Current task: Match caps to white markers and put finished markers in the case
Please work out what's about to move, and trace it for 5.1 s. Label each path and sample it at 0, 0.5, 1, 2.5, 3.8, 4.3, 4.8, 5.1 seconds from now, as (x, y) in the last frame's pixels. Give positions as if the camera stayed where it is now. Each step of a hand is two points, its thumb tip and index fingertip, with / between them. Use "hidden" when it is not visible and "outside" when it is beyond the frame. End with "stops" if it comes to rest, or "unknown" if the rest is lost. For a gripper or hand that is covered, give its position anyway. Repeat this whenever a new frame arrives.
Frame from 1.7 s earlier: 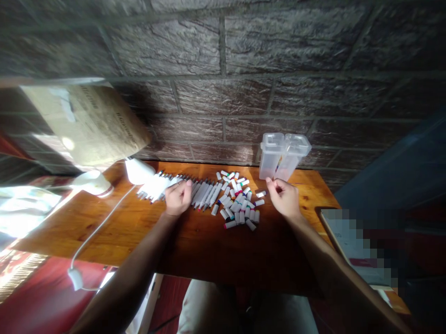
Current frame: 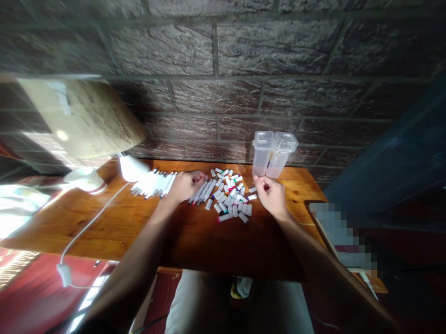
white marker: (209, 190) (209, 190) (211, 192) (217, 181) (214, 173) (215, 178) stops
left hand: (208, 178)/(207, 181) (211, 186)/(209, 189) (213, 186)/(211, 188) (215, 180)/(213, 183) (214, 173)/(221, 172) (216, 180)/(222, 178) stops
right hand: (255, 179)/(258, 191) (250, 182)/(254, 193) (250, 182)/(254, 192) (240, 185)/(238, 187) (239, 181)/(237, 179) stops

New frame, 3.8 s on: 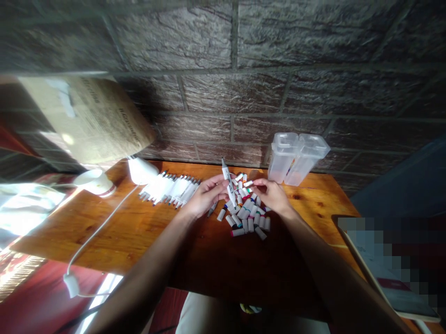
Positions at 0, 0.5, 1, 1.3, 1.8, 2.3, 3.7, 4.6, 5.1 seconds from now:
white marker: (229, 183) (231, 189) (233, 193) (232, 190) (229, 188) (230, 187) (224, 183) (230, 200) (233, 209)
white cap with green end: (248, 184) (248, 184) (248, 184) (248, 184) (249, 188) (253, 191) (260, 189) (261, 196) (261, 198)
left hand: (230, 183)/(236, 179) (233, 192)/(238, 188) (233, 194)/(243, 188) (232, 193)/(240, 189) (234, 194)/(234, 190) (235, 195)/(232, 191) (224, 178)/(228, 173) (229, 198)/(236, 187) (232, 204)/(241, 195)
right hand: (253, 187)/(252, 185) (253, 188)/(252, 185) (252, 188)/(252, 186) (252, 191)/(252, 185) (252, 195)/(248, 181) (251, 200)/(250, 190) (252, 192)/(253, 189) (256, 191)/(250, 189) (257, 193)/(253, 194)

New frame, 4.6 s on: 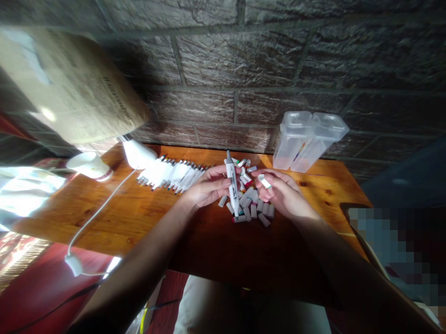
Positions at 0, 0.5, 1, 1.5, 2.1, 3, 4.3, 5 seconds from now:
white marker: (232, 185) (236, 195) (239, 198) (249, 177) (246, 179) (244, 178) (239, 170) (219, 156)
white cap with green end: (265, 183) (265, 184) hidden hidden hidden hidden hidden (251, 197)
left hand: (231, 183)/(239, 172) (234, 189)/(245, 180) (240, 194)/(247, 184) (246, 186)/(250, 166) (241, 187)/(248, 162) (240, 186)/(247, 169) (234, 174)/(238, 157) (225, 157)/(223, 160)
right hand: (262, 176)/(254, 174) (262, 178)/(258, 179) (249, 194)/(244, 186) (267, 178)/(264, 174) (260, 182)/(259, 171) (259, 185)/(258, 167) (254, 184)/(256, 180) (254, 185)/(247, 194)

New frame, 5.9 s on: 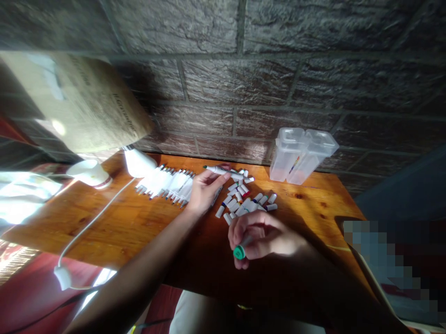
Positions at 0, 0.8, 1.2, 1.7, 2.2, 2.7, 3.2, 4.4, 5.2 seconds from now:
white marker: (224, 173) (245, 196) (247, 198) (229, 179) (226, 179) (224, 177) (222, 176) (219, 175) (218, 175)
white cap with green end: (241, 250) (260, 184) (259, 185) (273, 177) (269, 182) (242, 238) (231, 238) (225, 238) (224, 226)
left hand: (229, 175)/(230, 172) (252, 201)/(254, 197) (253, 204)/(255, 195) (232, 178)/(235, 177) (230, 177)/(232, 179) (228, 174)/(230, 177) (227, 173)/(228, 178) (224, 171)/(226, 174) (222, 170)/(224, 173)
right hand: (246, 251)/(238, 243) (259, 185)/(255, 176) (256, 189)/(256, 183) (269, 178)/(271, 174) (265, 184)/(267, 180) (240, 249)/(232, 237) (230, 252)/(230, 240) (224, 247)/(223, 238) (224, 230)/(218, 222)

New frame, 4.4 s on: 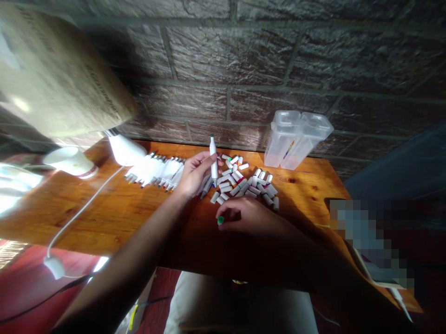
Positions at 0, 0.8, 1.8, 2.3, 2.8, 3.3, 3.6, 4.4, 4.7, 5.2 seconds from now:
white cap with green end: (220, 222) (219, 211) stops
white cap with green end: hidden hidden (260, 174) (244, 182) (238, 193) (229, 210) stops
white cap with green end: hidden hidden hidden hidden hidden hidden hidden (257, 186) (253, 185) (249, 192)
right hand: (220, 230)/(219, 222) (219, 215)/(213, 208) (261, 175)/(261, 167) (243, 185)/(241, 180) (234, 198)/(231, 192) (222, 217)/(228, 210) (219, 220)/(225, 210) (260, 189)/(257, 187) (252, 188)/(247, 182) (247, 199)/(243, 191)

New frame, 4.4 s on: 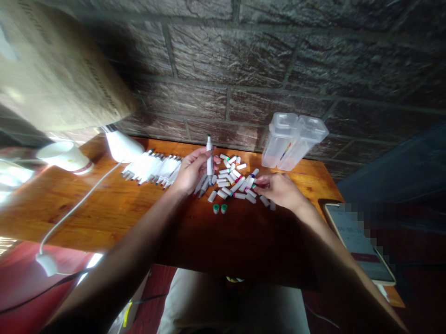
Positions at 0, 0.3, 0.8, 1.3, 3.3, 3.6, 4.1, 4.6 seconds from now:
white cap with green end: (254, 186) (251, 184) (246, 192) (236, 207) stops
white cap with green end: hidden hidden hidden hidden hidden (241, 185) (248, 206) (244, 210)
right hand: (257, 188)/(254, 187) (250, 188)/(244, 182) (245, 198)/(241, 190) (230, 215)/(235, 208) (226, 169)/(222, 170) (248, 187)/(241, 185) (251, 210)/(244, 206) (243, 214)/(239, 211)

